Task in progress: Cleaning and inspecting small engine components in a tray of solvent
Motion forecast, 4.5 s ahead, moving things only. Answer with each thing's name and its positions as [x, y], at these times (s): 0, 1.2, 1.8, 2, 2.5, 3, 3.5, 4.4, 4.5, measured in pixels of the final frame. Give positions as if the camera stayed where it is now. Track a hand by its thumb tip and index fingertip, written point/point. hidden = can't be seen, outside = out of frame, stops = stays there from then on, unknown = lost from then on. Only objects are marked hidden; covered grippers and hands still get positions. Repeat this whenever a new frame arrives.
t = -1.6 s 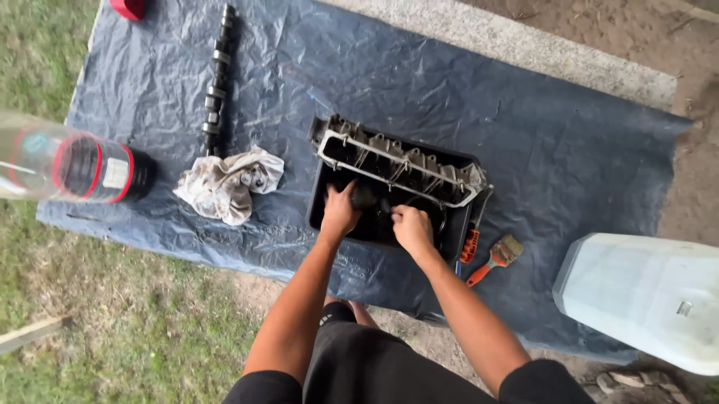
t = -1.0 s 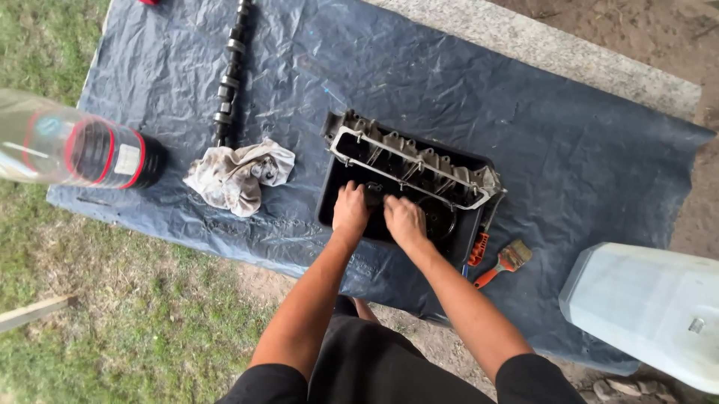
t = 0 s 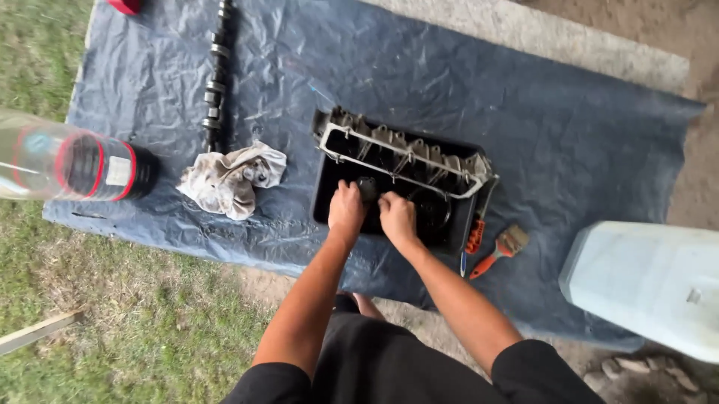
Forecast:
left hand: [358, 201]/[355, 194] [354, 198]/[356, 193] [367, 203]/[347, 171] [357, 193]/[356, 175] [356, 191]/[355, 178] [355, 189]/[353, 181] [355, 184]/[352, 177] [362, 198]/[361, 195] [362, 197]/[360, 193]
right hand: [382, 198]/[381, 200] [377, 191]/[375, 191] [396, 200]/[395, 197] [384, 190]/[381, 187] [387, 203]/[384, 202] [383, 192]/[379, 190] [385, 196]/[384, 194] stops

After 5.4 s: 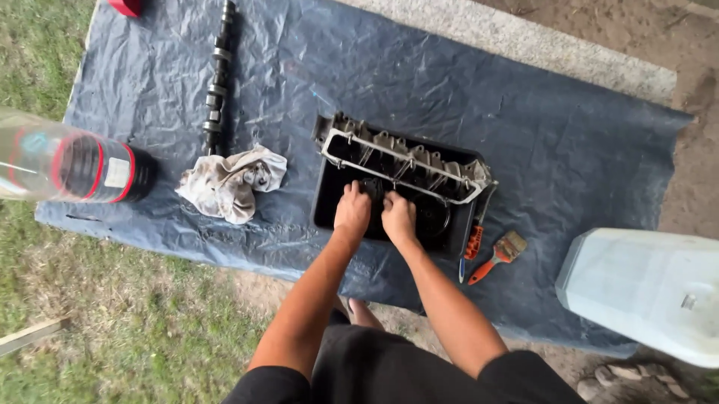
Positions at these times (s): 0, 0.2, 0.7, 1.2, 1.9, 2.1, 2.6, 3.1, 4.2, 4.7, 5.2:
small ring-shaped metal engine part: [371, 190] [369, 189] [369, 190] [364, 197] [366, 198] [367, 198] [365, 199] [366, 197] [363, 190] [362, 192] [400, 214]
small dark scrubbing brush: [383, 196] [383, 189] [381, 190] [385, 198] [381, 200] [381, 202] [385, 208] [378, 200] [375, 194] [397, 206] [426, 201]
left hand: [362, 201]/[362, 200] [362, 202]/[361, 201] [363, 201]/[362, 200] [366, 218]/[358, 189] [353, 203]/[353, 200] [351, 204]/[352, 200] [352, 200]/[354, 192] [354, 200]/[355, 196] [352, 198]/[354, 194] [362, 211]/[353, 198] [401, 239]/[396, 195]
right hand: [388, 199]/[383, 196] [386, 192]/[381, 190] [383, 192]/[383, 190] [389, 204]/[387, 201] [385, 202]/[382, 198] [382, 203]/[381, 198] [392, 212]/[387, 209] [385, 202]/[379, 199] [379, 198]/[374, 197] [402, 211]/[400, 209] [429, 209]/[424, 210]

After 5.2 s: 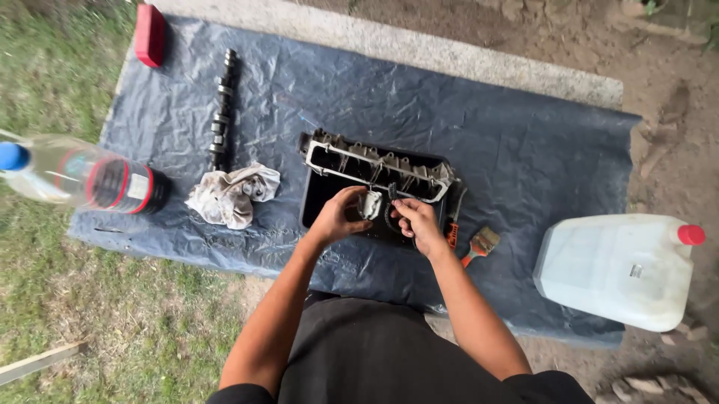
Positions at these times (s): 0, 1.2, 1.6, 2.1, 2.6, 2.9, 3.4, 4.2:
small ring-shaped metal engine part: [370, 205] [362, 188] [367, 186] [369, 198] [366, 208] [363, 214] [352, 208] [345, 209]
small dark scrubbing brush: [393, 195] [381, 186] [386, 189] [387, 192] [377, 199] [372, 202] [370, 213] [361, 205]
left hand: [371, 226]/[365, 190] [355, 181]/[361, 176] [366, 183]/[370, 179] [367, 203]/[369, 190] [370, 221]/[368, 203] [371, 229]/[366, 209] [352, 218]/[349, 209] [341, 215]/[341, 207]
right hand: [395, 201]/[393, 204] [377, 184]/[377, 189] [380, 186]/[381, 196] [381, 200]/[381, 203] [374, 207]/[374, 210] [371, 214]/[369, 213] [376, 219]/[378, 210] [366, 210]/[365, 205]

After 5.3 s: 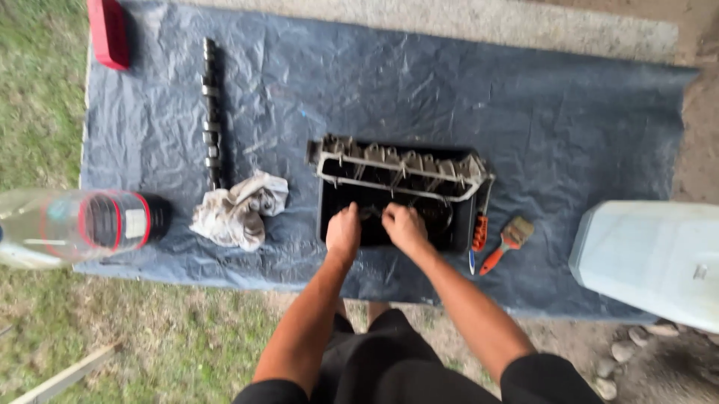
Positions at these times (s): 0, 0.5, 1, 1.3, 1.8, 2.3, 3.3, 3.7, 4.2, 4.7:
small ring-shaped metal engine part: [365, 213] [362, 219] [361, 227] [362, 219] [356, 217] [360, 217] stops
left hand: [350, 218]/[354, 213] [359, 221]/[365, 206] [374, 231]/[367, 214] [357, 228]/[355, 218] [350, 219]/[349, 213] stops

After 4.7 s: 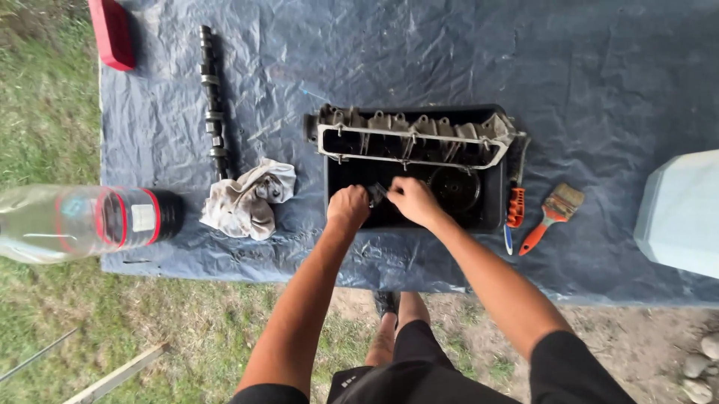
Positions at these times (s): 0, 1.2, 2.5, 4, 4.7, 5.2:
small ring-shaped metal engine part: [374, 195] [372, 197] [371, 198] [384, 203] [387, 202] [392, 194]
small dark scrubbing brush: [384, 190] [384, 191] [382, 196] [411, 193] [400, 182] [393, 189]
left hand: [359, 198]/[358, 203] [358, 196]/[357, 202] [357, 197]/[356, 202] [373, 214]/[376, 197] [378, 214]/[379, 196] [401, 219]/[393, 181]
right hand: [390, 194]/[391, 198] [389, 194]/[391, 201] [387, 198]/[392, 203] [416, 197]/[416, 191] [399, 193]/[402, 192] [400, 193]/[393, 185]

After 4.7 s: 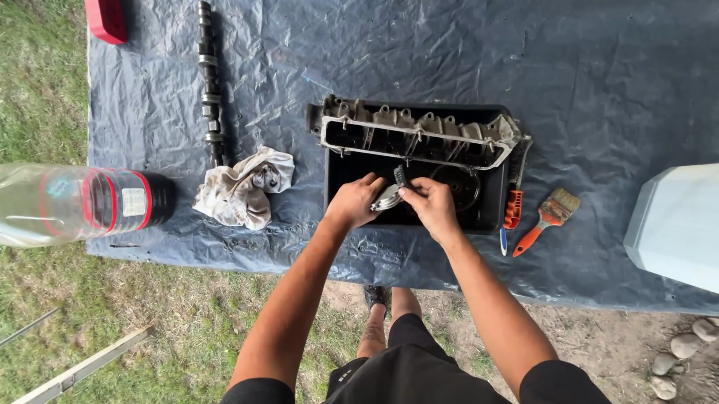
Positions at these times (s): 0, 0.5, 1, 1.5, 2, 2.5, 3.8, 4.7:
small ring-shaped metal engine part: [388, 199] [393, 191] [380, 180] [375, 180] [377, 177] [382, 179] [388, 179] [388, 186]
small dark scrubbing brush: [402, 178] [394, 185] [409, 184] [389, 182] [387, 177] [392, 180] [395, 178] [399, 194]
left hand: [378, 209]/[380, 191] [401, 216]/[395, 178] [381, 195]/[367, 188] [377, 189]/[366, 186] [376, 187]/[365, 179] [383, 188]/[371, 184] [376, 189]/[377, 173] [377, 188]/[376, 176]
right hand: [401, 190]/[403, 189] [401, 190]/[395, 182] [417, 191]/[413, 186] [396, 188]/[394, 187] [393, 183]/[393, 182] [396, 182]/[399, 184] [399, 178]/[399, 182] [401, 194]/[402, 198]

